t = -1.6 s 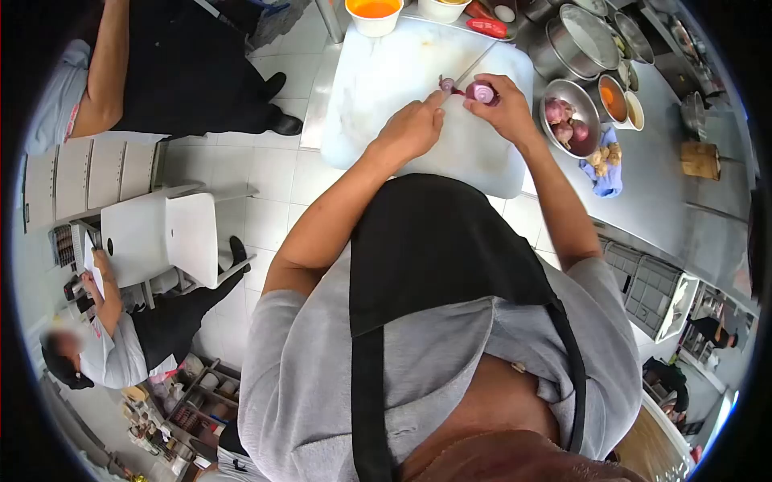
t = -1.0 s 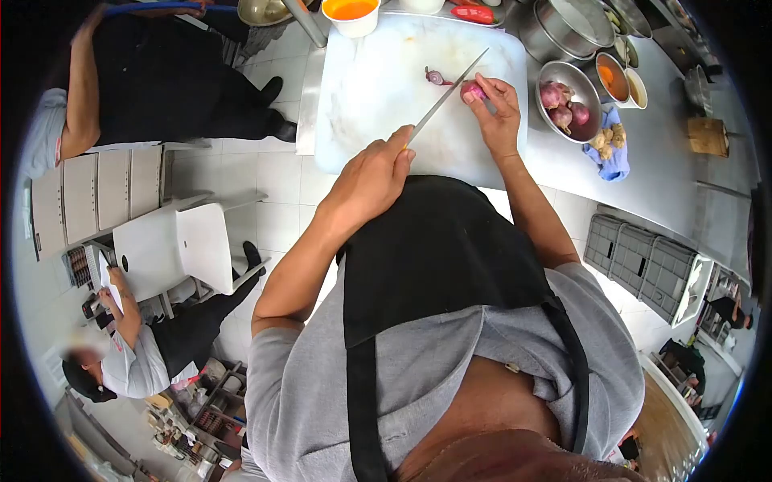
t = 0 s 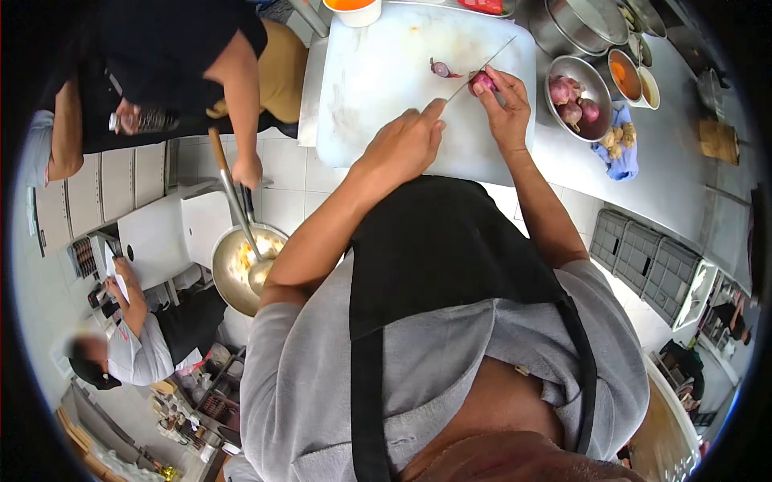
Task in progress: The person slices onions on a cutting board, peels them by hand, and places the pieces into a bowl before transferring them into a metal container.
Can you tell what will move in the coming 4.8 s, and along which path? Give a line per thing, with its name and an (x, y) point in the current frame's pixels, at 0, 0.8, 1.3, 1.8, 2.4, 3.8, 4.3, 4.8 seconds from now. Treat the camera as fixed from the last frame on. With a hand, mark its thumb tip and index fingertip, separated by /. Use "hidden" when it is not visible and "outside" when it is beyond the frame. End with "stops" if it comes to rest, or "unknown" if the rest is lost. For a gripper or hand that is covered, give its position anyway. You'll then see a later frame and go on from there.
yellow-handled kitchen knife: (458, 90) (445, 102) (453, 118) (455, 98) (432, 77) (396, 127) (409, 102) (419, 72)
red onion: (482, 82) (503, 76) (513, 70) (492, 68) (502, 45) (508, 51) stops
red onion: (560, 90) (560, 90) (560, 90) (560, 90) (560, 90) (441, 75) (444, 74) (454, 82)
left hand: (437, 127)/(438, 107) (425, 136)/(425, 113) (424, 158)/(423, 130) (432, 140)/(428, 113) (412, 122)/(408, 94) (379, 180)/(370, 154) (392, 152)/(384, 130) (408, 105)/(403, 89)
right hand: (476, 89)/(487, 70) (507, 82)/(513, 70) (515, 72)/(518, 57) (505, 64)/(492, 62) (508, 51)/(526, 39) (438, 88)/(441, 63) (437, 85)/(442, 62) (461, 91)/(457, 64)

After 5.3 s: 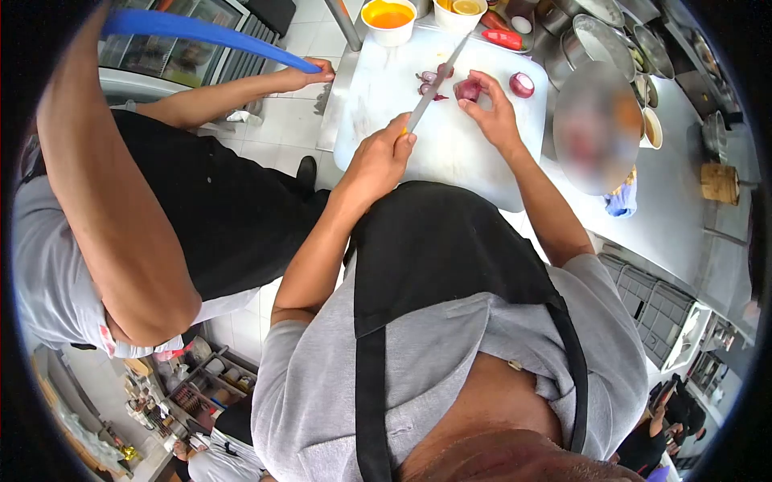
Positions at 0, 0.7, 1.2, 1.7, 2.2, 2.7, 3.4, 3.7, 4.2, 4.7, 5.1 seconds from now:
yellow-handled kitchen knife: (426, 99) (430, 120) (449, 98) (436, 124) (443, 112) (434, 84) (390, 112) (395, 113) (395, 128) (415, 98) (419, 90)
red onion: (467, 90) (467, 95) (478, 99) (495, 81) (482, 86) (489, 71) stops
red onion: (568, 131) (568, 131) (568, 131) (568, 131) (568, 131) (568, 131) (558, 106) (438, 89) (435, 87) (438, 88) (450, 99)
left hand: (411, 138)/(406, 120) (411, 157)/(407, 137) (437, 123)/(433, 106) (409, 162)/(411, 138) (426, 143)/(427, 121) (415, 127)/(414, 104) (376, 150)/(374, 136) (382, 153)/(379, 133) (384, 169)/(376, 148) (408, 131)/(403, 114) (410, 119)/(404, 104)
right hand: (461, 103)/(472, 73) (460, 104)/(467, 81) (472, 110)/(484, 90) (499, 79)/(497, 69) (494, 80)/(484, 77) (488, 77)/(502, 62) (546, 113)/(560, 88) (427, 100)/(438, 72) (431, 99)/(435, 76) (433, 97)/(439, 76) (457, 104)/(452, 80)

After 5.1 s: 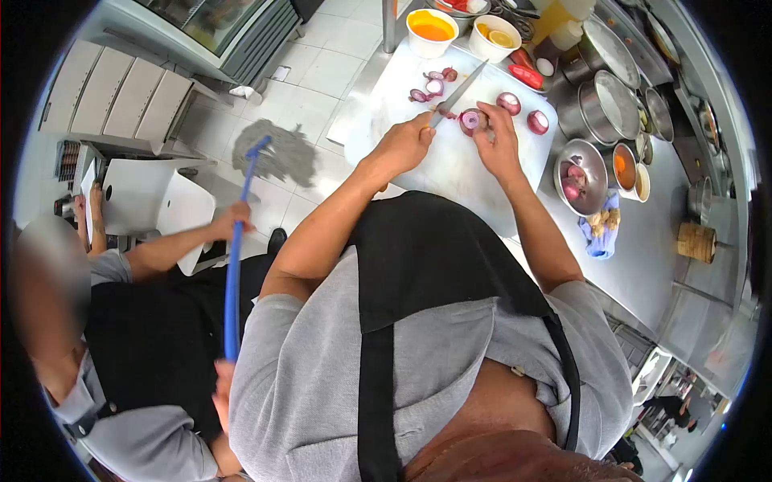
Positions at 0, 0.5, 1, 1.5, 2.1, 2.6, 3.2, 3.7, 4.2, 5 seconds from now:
yellow-handled kitchen knife: (446, 105) (445, 105) (446, 138) (458, 115) (463, 104) (443, 133) (460, 136) (456, 134) (476, 116) (430, 128)
red onion: (473, 120) (467, 110) (467, 113) (470, 109) (470, 112) (486, 106) (509, 104) (507, 105) (504, 109) (514, 129)
left hand: (433, 130)/(428, 114) (439, 135)/(428, 118) (434, 182)/(427, 161) (444, 157)/(438, 138) (454, 137)/(446, 121) (435, 158)/(429, 140) (442, 164)/(442, 144) (434, 161)/(437, 142) (457, 145)/(458, 123) (409, 154)/(412, 141)
right hand: (477, 126)/(479, 103) (460, 118)/(466, 95) (463, 122)/(469, 101) (465, 118)/(472, 97) (464, 120)/(472, 99) (488, 105)/(489, 98) (523, 99)/(509, 98) (519, 99)/(504, 92) (517, 100)/(504, 100) (570, 168)/(581, 175)

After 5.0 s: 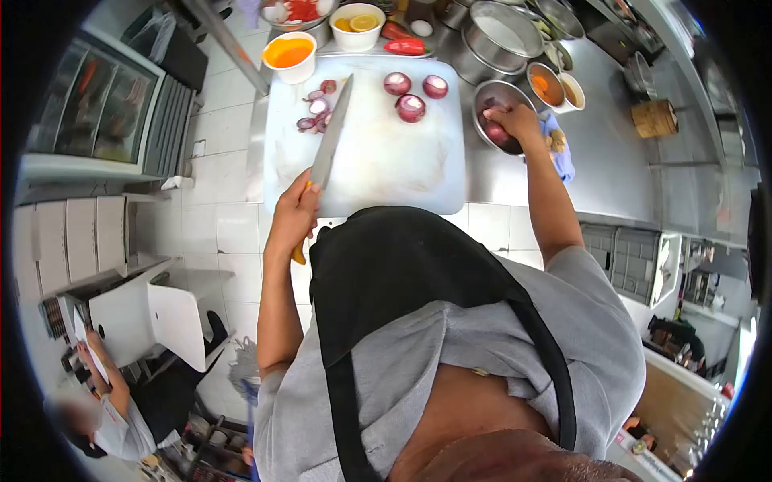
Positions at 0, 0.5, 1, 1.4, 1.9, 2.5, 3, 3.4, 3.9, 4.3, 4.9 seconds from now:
yellow-handled kitchen knife: (326, 152) (312, 147) (318, 184) (321, 179) (339, 123) (323, 134) (323, 168) (329, 156) (345, 117) (345, 125) (330, 168)
red onion: (496, 130) (349, 115) (353, 124) (354, 122) (353, 123) (358, 126) (352, 122) (353, 119) (355, 116) (358, 122) (381, 100)
left hand: (316, 188)/(317, 172) (311, 185)/(306, 168) (319, 230)/(307, 208) (319, 228)/(310, 204) (343, 153)/(335, 136) (325, 160)/(316, 144) (325, 210)/(315, 190) (331, 197)/(321, 178) (349, 146)/(337, 128) (351, 156)/(340, 140) (325, 203)/(323, 181)
right hand: (489, 114)/(504, 114) (351, 131)/(348, 97) (353, 134)/(355, 108) (353, 132)/(353, 106) (353, 132)/(350, 107) (360, 144)/(349, 109) (351, 135)/(349, 106) (352, 132)/(352, 104) (354, 130)/(354, 103) (355, 131)/(357, 106) (382, 100)/(376, 93)

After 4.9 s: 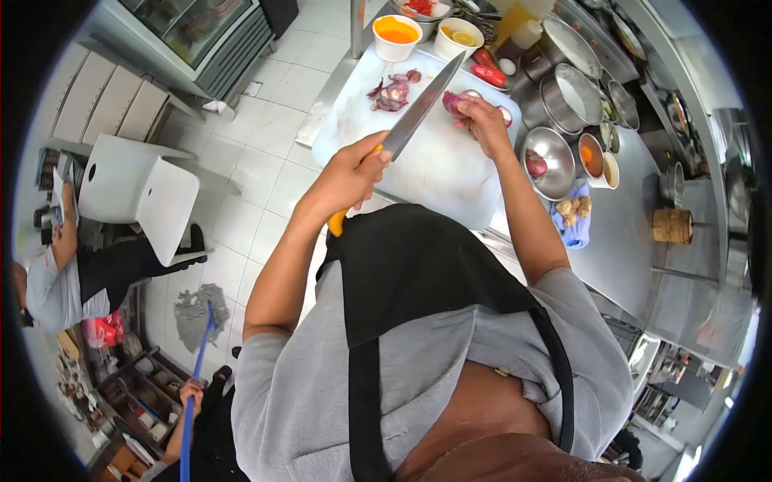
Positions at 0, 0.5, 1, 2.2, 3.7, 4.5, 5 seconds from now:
yellow-handled kitchen knife: (404, 130) (408, 137) (433, 107) (385, 120) (406, 137) (388, 140) (395, 153)
red onion: (458, 104) (460, 102) (457, 97) (458, 73) stops
red onion: (536, 165) (536, 165) (536, 165) (426, 107) (428, 121) stops
left hand: (387, 155)/(389, 140) (393, 158)/(399, 149) (420, 135)/(417, 113) (378, 145)/(374, 131) (393, 161)/(393, 146) (373, 172)/(371, 154) (376, 189)/(374, 167)
right hand: (461, 103)/(456, 97) (458, 99)/(454, 93) (468, 84)/(459, 87) (413, 122)/(428, 91) (429, 127)/(432, 108) stops

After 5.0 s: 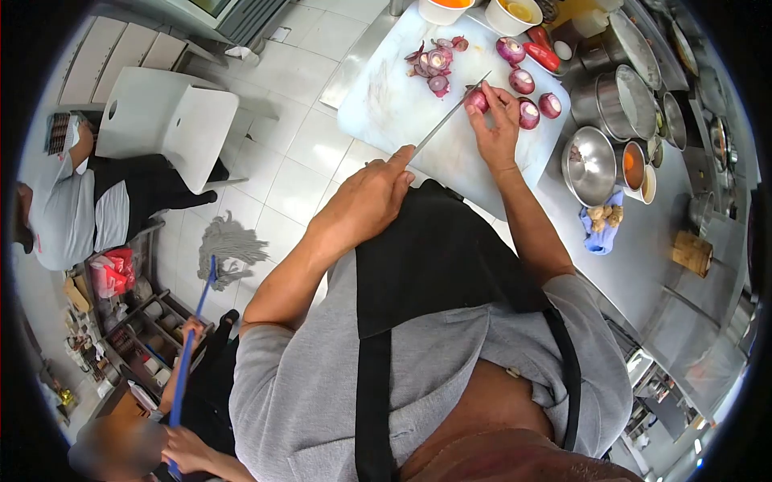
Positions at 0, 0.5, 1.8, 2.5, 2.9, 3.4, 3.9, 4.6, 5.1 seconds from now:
yellow-handled kitchen knife: (433, 133) (449, 120) (463, 128) (446, 149) (484, 134) (510, 156) stops
red onion: (478, 100) (483, 100) (515, 104) (612, 133) (651, 188) (653, 233) (651, 247) hidden hidden
left hand: (408, 176)/(408, 149) (431, 158)/(428, 136) (438, 167)/(437, 137) (436, 180)/(445, 146) (455, 157)/(470, 136) (586, 178)/(582, 165) (611, 226)/(613, 215) unknown
right hand: (470, 109)/(482, 86) (472, 109)/(483, 87) (520, 96)/(511, 89) (603, 124)/(589, 115) (639, 178)/(627, 164) (647, 228)/(639, 210) (641, 242)/(638, 227) unknown

